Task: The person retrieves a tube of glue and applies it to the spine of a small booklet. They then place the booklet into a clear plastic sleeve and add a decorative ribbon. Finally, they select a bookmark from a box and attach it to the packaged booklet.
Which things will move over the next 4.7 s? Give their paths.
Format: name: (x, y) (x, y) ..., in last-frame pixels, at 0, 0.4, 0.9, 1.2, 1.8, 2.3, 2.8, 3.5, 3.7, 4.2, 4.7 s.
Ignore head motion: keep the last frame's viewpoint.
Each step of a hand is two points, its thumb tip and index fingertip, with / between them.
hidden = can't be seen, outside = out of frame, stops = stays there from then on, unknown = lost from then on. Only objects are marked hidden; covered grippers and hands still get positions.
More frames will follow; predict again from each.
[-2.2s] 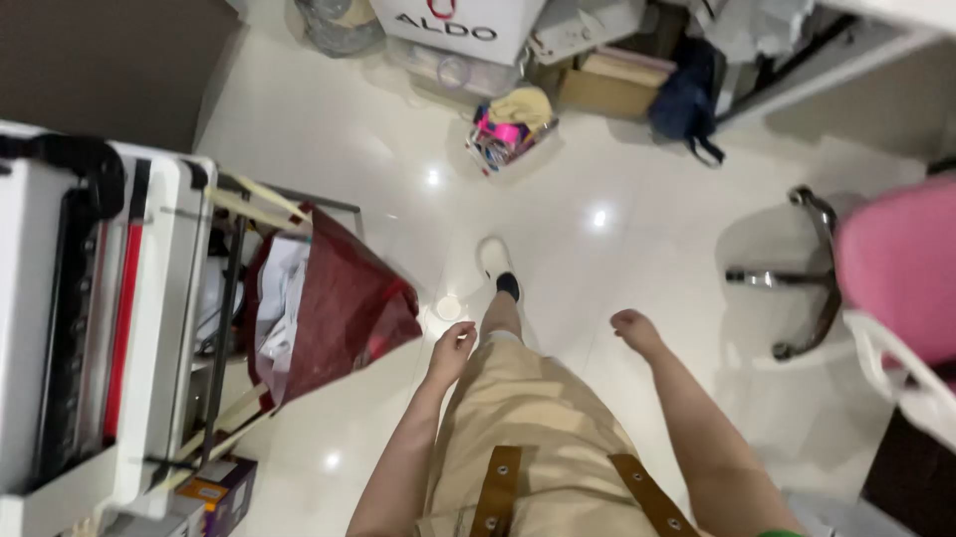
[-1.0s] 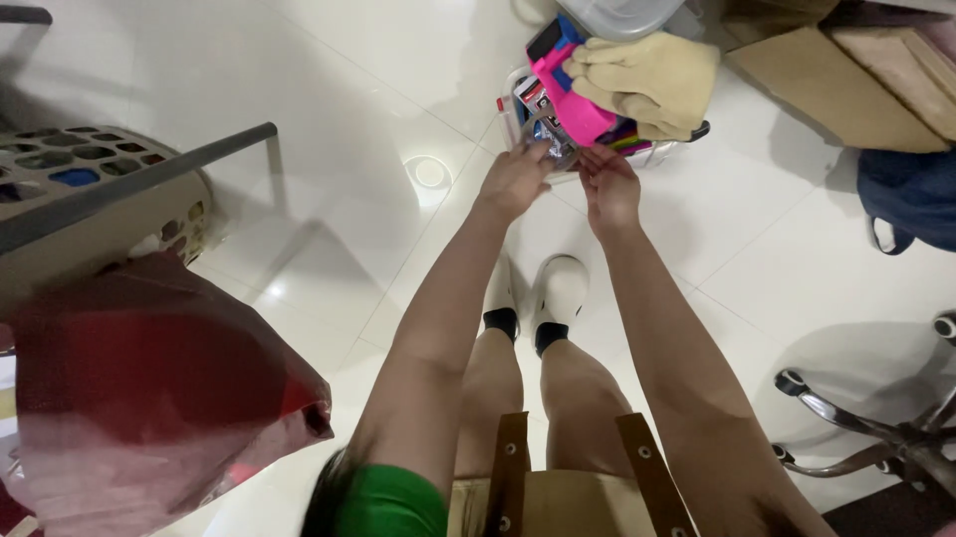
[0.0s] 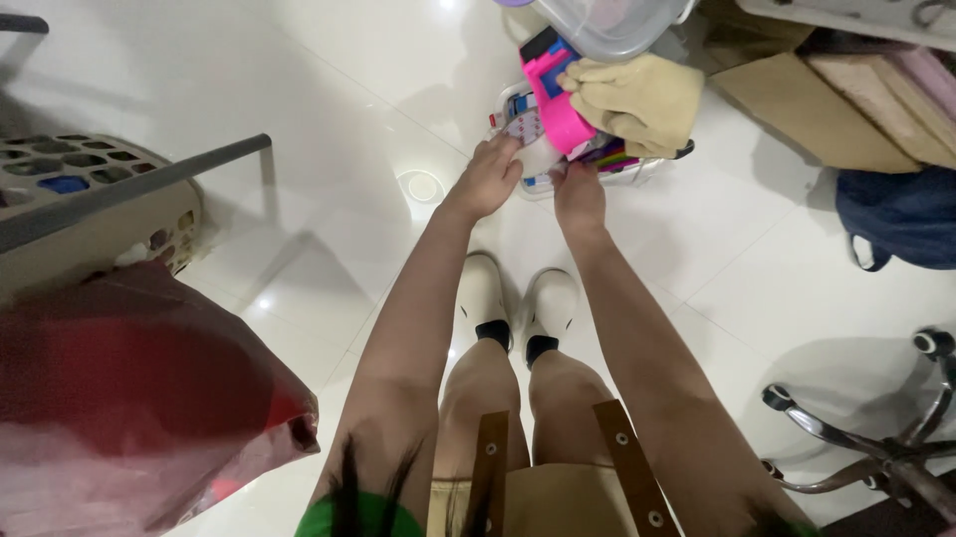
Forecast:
B-7000 glue tube: (562, 167) (579, 287) outside outside outside outside outside outside outside outside outside
left hand: (522, 158)/(523, 148) (532, 277)/(512, 252) outside outside outside outside outside outside outside outside outside
right hand: (555, 171)/(571, 174) (601, 322)/(602, 330) outside outside outside outside outside outside outside outside outside

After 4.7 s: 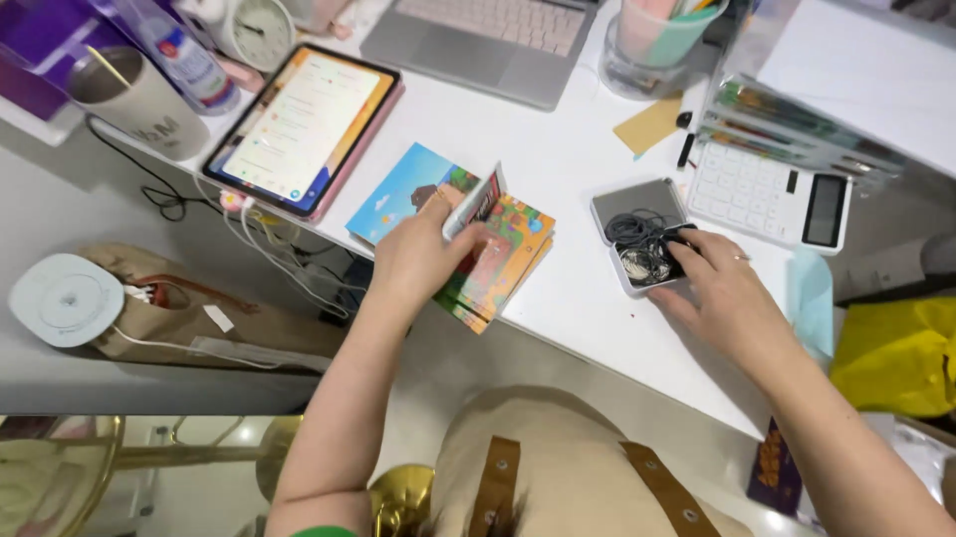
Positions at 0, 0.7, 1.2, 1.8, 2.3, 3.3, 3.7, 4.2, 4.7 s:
B-7000 glue tube: (475, 206) (484, 168) (482, 175) (482, 175) (482, 175) (519, 151) (601, 184) (761, 163) (733, 159)
small white glue cap: hidden hidden (465, 221) (465, 221) (465, 221) (520, 206) (535, 219) (472, 162) (426, 120)
small hinged rubber band tin: (645, 236) (647, 235) (649, 240) (649, 251) (636, 222) (627, 122) stops
left hand: (480, 229)/(459, 222) (515, 241)/(483, 199) (605, 318)/(616, 267) (614, 297)/(610, 217) (611, 306)/(620, 240) (481, 263)/(462, 224) (541, 229)/(529, 242) (435, 170)/(430, 164) (421, 127)/(415, 127)
right hand: (656, 295)/(673, 244) (669, 195)/(653, 176) (658, 196)/(658, 192) (641, 302)/(642, 239) (619, 255)/(614, 207) (501, 167)/(530, 120) (572, 180)/(583, 185) (786, 144)/(753, 143) (753, 138)/(727, 148)

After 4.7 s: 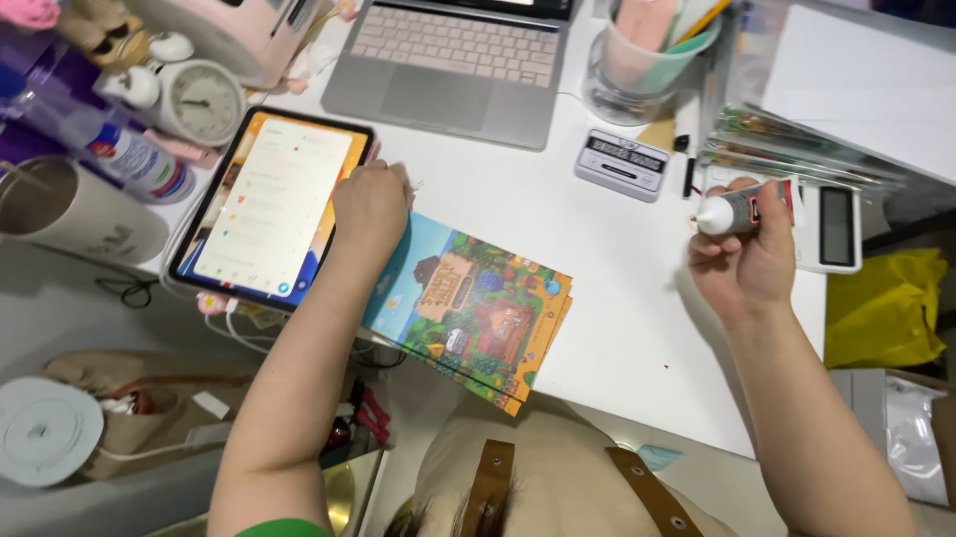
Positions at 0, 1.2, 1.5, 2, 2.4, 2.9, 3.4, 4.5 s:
B-7000 glue tube: (750, 209) (511, 267) (521, 265) (718, 279) outside (936, 333) (850, 294) (844, 295)
Stardew Valley booklet: (463, 306) (446, 312) (439, 322) (578, 274) (731, 317) (711, 356) (700, 365) (699, 364)
left hand: (402, 188)/(396, 188) (401, 345)/(392, 353) (363, 311)/(360, 356) (509, 245)/(503, 213) (642, 297)/(634, 271) (657, 351)/(662, 320) (666, 352)/(663, 330) (669, 350)/(663, 331)
right hand: (768, 185)/(739, 193) (485, 270)/(497, 279) (504, 257)/(499, 256) (721, 264)/(673, 265) outside/(928, 350) (771, 367)/(741, 295) (719, 315)/(701, 305) (716, 314)/(698, 312)

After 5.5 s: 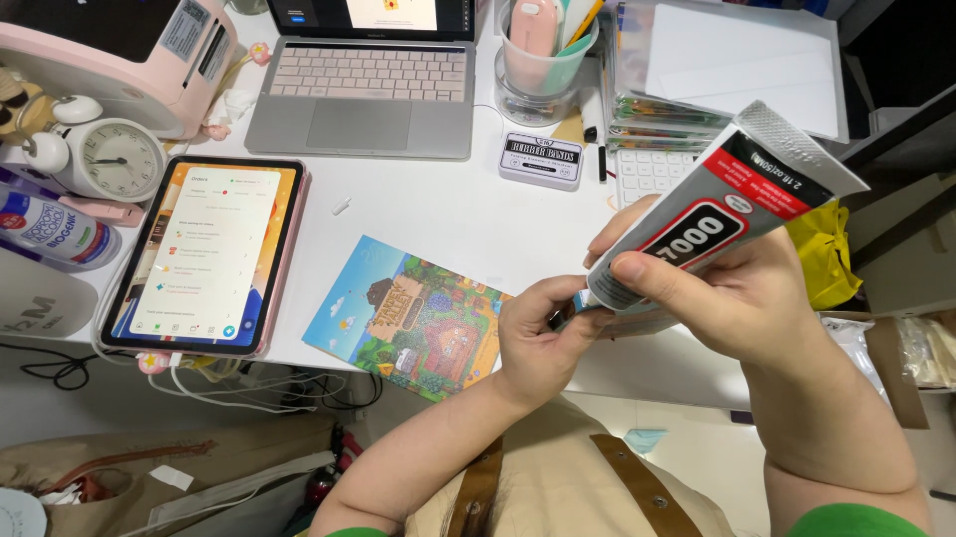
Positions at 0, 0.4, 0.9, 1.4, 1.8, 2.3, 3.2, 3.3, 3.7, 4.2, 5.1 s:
B-7000 glue tube: (714, 219) (712, 211) (715, 220) (716, 214) (719, 216) (724, 204) (915, 172) (930, 180) outside (794, 333) (942, 315)
Stardew Valley booklet: (627, 313) (628, 312) (629, 313) (630, 312) (629, 312) (631, 311) (654, 303) (658, 302) (658, 298) (637, 289) (731, 319)
left hand: (604, 309)/(596, 294) (604, 308)/(594, 292) (603, 308)/(598, 292) (604, 309)/(596, 292) (603, 309)/(596, 292) (605, 308)/(596, 292) (588, 334)/(576, 334) (580, 336)/(580, 328) (581, 333)/(583, 320) (588, 332)/(531, 252) (650, 338)/(710, 331)
right hand: (622, 260)/(612, 262) (620, 247)/(611, 254) (624, 258)/(611, 260) (621, 247)/(611, 250) (623, 256)/(611, 257) (624, 242)/(615, 242) (955, 174)/(835, 144) outside/(874, 158) outside/(928, 223) (829, 341)/(771, 317) outside/(934, 279)

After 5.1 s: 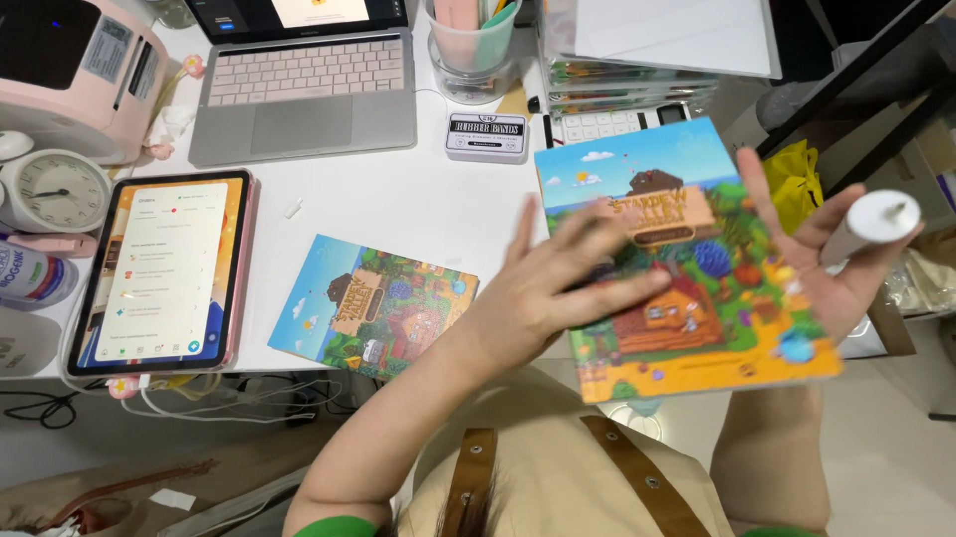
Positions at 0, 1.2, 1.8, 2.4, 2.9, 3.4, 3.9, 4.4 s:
B-7000 glue tube: (871, 227) (892, 171) (836, 192) (821, 187) (822, 177) (821, 180) (813, 190) (813, 186)
Stardew Valley booklet: (675, 261) (664, 270) (611, 270) (605, 270) stops
left hand: (600, 291)/(654, 275) (626, 277)/(629, 247) stops
right hand: (906, 232)/(860, 192) (727, 222)/(686, 211) (671, 249)/(655, 251) (667, 241)/(652, 238) (664, 231)/(651, 226) (667, 232)/(649, 226) (667, 245)/(649, 244) (663, 239)/(648, 236)

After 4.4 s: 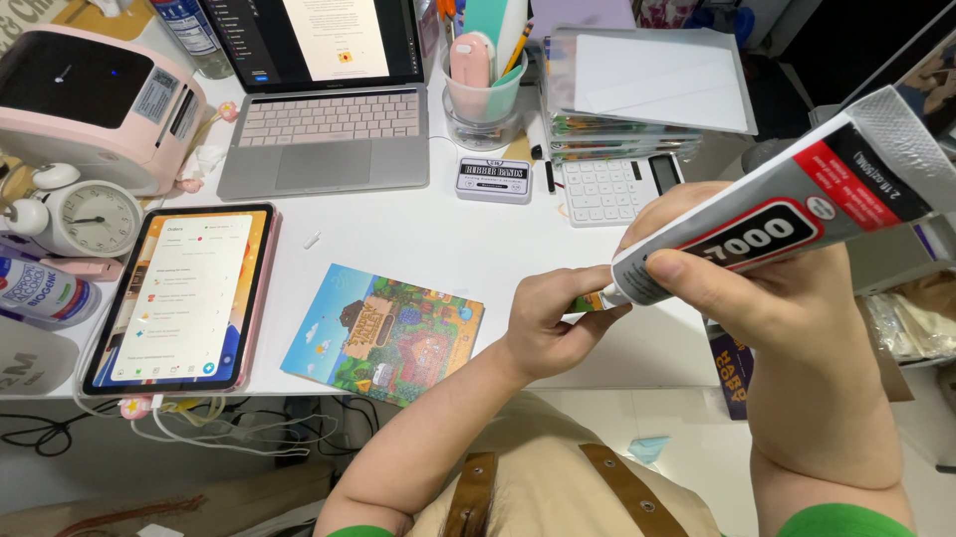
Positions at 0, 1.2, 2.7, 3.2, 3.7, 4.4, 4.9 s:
B-7000 glue tube: (777, 215) (786, 215) hidden (838, 327) (410, 345) (302, 336) (334, 325)
small white glue cap: (311, 240) (311, 240) (311, 240) (311, 240) (311, 240) (321, 228) (338, 286)
Stardew Valley booklet: (600, 301) (601, 302) (617, 329) (630, 320) (636, 314) stops
left hand: (619, 304)/(624, 282) (614, 303)/(624, 278) (679, 379)/(704, 360) (721, 385)/(713, 332) (432, 346)/(423, 327) (335, 312)/(305, 336) (362, 310)/(338, 319)

